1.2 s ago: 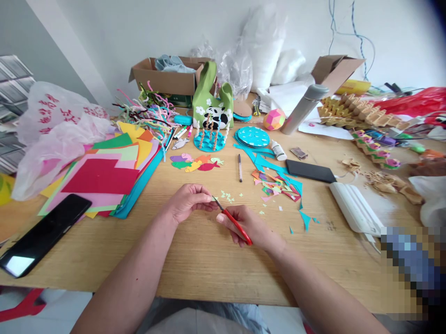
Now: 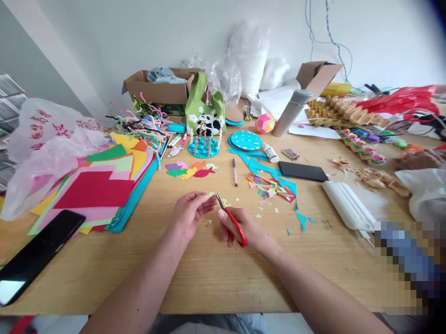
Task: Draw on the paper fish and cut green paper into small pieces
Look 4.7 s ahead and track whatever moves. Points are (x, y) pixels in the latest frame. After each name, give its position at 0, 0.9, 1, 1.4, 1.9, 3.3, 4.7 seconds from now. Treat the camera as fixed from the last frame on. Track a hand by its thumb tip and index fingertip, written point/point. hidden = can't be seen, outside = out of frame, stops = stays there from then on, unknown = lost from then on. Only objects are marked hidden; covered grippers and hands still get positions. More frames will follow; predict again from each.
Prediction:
small light green paper scrap: (212, 195) (216, 199) (216, 199) (215, 198) (216, 198) (210, 206) (209, 207)
left hand: (213, 196)/(210, 196) (218, 201)/(215, 203) (218, 201)/(216, 203) (217, 200)/(216, 202) (218, 201)/(217, 203) (214, 208)/(211, 211) (213, 207)/(212, 210)
right hand: (213, 214)/(222, 228) (211, 214)/(219, 227) (211, 214)/(219, 227) (211, 212)/(220, 225) (211, 212)/(221, 225) (210, 225)/(225, 237) (209, 227)/(227, 234)

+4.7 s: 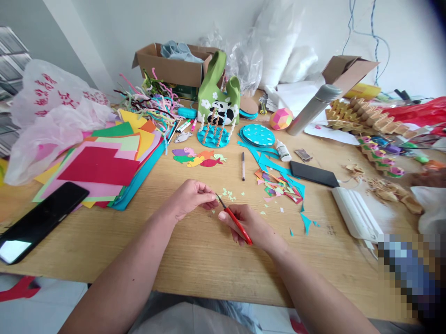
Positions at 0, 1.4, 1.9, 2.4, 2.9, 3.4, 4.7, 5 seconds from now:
red-handled scissors: (234, 219) (237, 214) (238, 210) (246, 205) (255, 202) (274, 209) (238, 214) (241, 224)
left hand: (220, 197)/(218, 201) (216, 190)/(214, 193) (216, 191)/(214, 194) (231, 206)/(227, 207) (234, 206)/(232, 209) (212, 179)/(210, 179) (203, 190)/(205, 192) (190, 180)/(192, 180)
right hand: (214, 217)/(230, 226) (226, 201)/(229, 225) (229, 196)/(228, 220) (224, 205)/(234, 203) (242, 205)/(248, 202) (267, 208)/(262, 202) (243, 212)/(236, 207) (241, 225)/(231, 213)

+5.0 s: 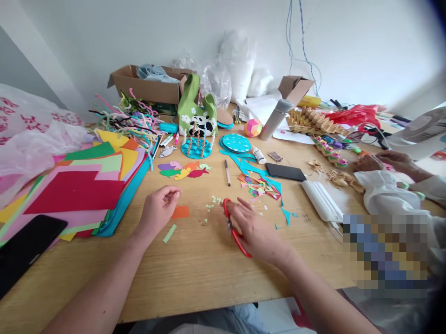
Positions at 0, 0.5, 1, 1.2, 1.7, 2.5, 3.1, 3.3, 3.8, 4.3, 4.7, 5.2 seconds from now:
red-handled scissors: (232, 227) (220, 237) (233, 226) (226, 221) (223, 225) (220, 209) (234, 239) (262, 226) (257, 186) (252, 192) (260, 187) (224, 220)
small orange paper rectangle: (180, 212) (180, 212) (180, 212) (180, 212) (180, 212) (180, 212) (180, 212) (180, 212) (179, 213) (187, 209) (193, 209) (203, 221)
left hand: (180, 193)/(182, 193) (174, 191)/(177, 190) (178, 193)/(181, 193) (179, 196)/(183, 194) (174, 206)/(184, 210) (176, 199)/(186, 198) (172, 198)/(181, 197) (173, 200)/(179, 198) (175, 208)/(173, 209) (183, 205)/(183, 199) (189, 206)/(189, 198) (199, 215)/(199, 208)
right hand: (233, 229)/(222, 218) (219, 238)/(213, 233) (234, 225)/(226, 215) (231, 221)/(223, 213) (226, 229)/(217, 220) (221, 208)/(214, 199) (237, 236)/(231, 235) (263, 222)/(258, 222) (251, 179)/(257, 179) (249, 187)/(254, 188) (254, 184)/(260, 185) (212, 217)/(216, 215)

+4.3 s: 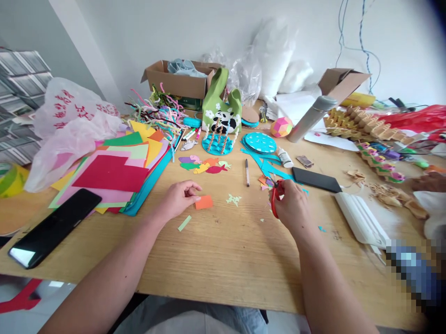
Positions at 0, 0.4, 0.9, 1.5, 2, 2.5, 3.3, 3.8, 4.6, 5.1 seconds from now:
red-handled scissors: (275, 196) (285, 192) (241, 220) (246, 214) (252, 212) (283, 202) stops
small orange paper rectangle: (203, 202) (210, 204) (218, 216) (215, 206) (203, 196) stops
left hand: (200, 198)/(200, 193) (205, 200)/(206, 193) (215, 210)/(216, 204) (210, 201)/(209, 197) (197, 192)/(196, 189) (196, 194)/(197, 189) (193, 193)/(199, 186) (187, 216)/(192, 211) (185, 221)/(189, 218) (185, 220)/(188, 218)
right hand: (271, 190)/(277, 191) (278, 187)/(285, 190) (228, 214)/(233, 213) (233, 208)/(238, 208) (240, 204)/(246, 206) (263, 191)/(269, 196) (261, 192)/(268, 196) (260, 191)/(268, 196) (260, 190)/(269, 193) (260, 191)/(268, 193)

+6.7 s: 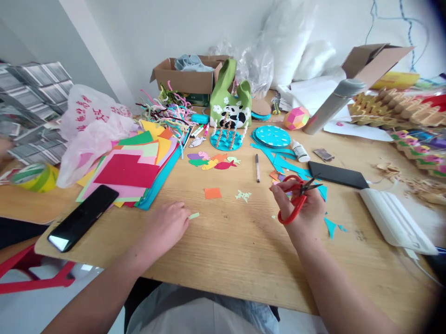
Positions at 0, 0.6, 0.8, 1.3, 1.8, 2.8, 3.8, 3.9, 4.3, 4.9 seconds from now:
red-handled scissors: (295, 197) (296, 199) (296, 199) (271, 206) (278, 200) (274, 204) (259, 220) stops
light green paper strip: (194, 216) (193, 216) (193, 214) (229, 208) (247, 197) (244, 190) (235, 189) stops
left hand: (187, 217)/(187, 223) (177, 222)/(182, 226) (179, 219)/(182, 225) (225, 211)/(223, 216) (249, 205)/(244, 206) (250, 195)/(248, 199) (241, 194)/(239, 197) stops
right hand: (272, 186)/(282, 189) (274, 186)/(284, 189) (275, 187)/(285, 190) (251, 206)/(254, 200) (255, 200)/(262, 196) (253, 197)/(259, 201) (239, 214)/(246, 226) stops

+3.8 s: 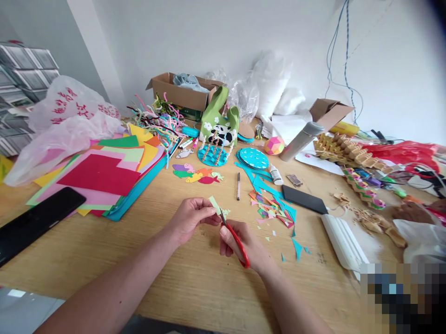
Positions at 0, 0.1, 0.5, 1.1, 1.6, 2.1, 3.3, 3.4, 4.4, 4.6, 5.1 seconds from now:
red-handled scissors: (235, 239) (235, 240) (235, 240) (235, 240) (234, 238) (232, 239) (231, 238) (231, 238) (230, 239) (230, 242) (247, 262)
light green paper strip: (215, 206) (215, 206) (216, 207) (216, 206) (216, 205) (215, 204) (215, 206) (215, 206) (216, 210) (218, 213) (238, 231)
left hand: (220, 211)/(218, 214) (221, 211)/(218, 214) (220, 212)/(219, 215) (220, 212)/(219, 215) (219, 211)/(217, 213) (219, 208)/(217, 213) (221, 211)/(218, 215) (221, 211)/(217, 215) (220, 209)/(215, 213) (222, 212)/(216, 216) (244, 231)/(236, 232)
right hand: (216, 232)/(222, 244) (216, 232)/(223, 244) (216, 232)/(224, 244) (215, 232)/(225, 244) (213, 232)/(226, 243) (213, 232)/(224, 243) (212, 229)/(223, 241) (211, 229)/(223, 241) (210, 227)/(221, 241) (211, 227)/(221, 245) (231, 240)/(234, 260)

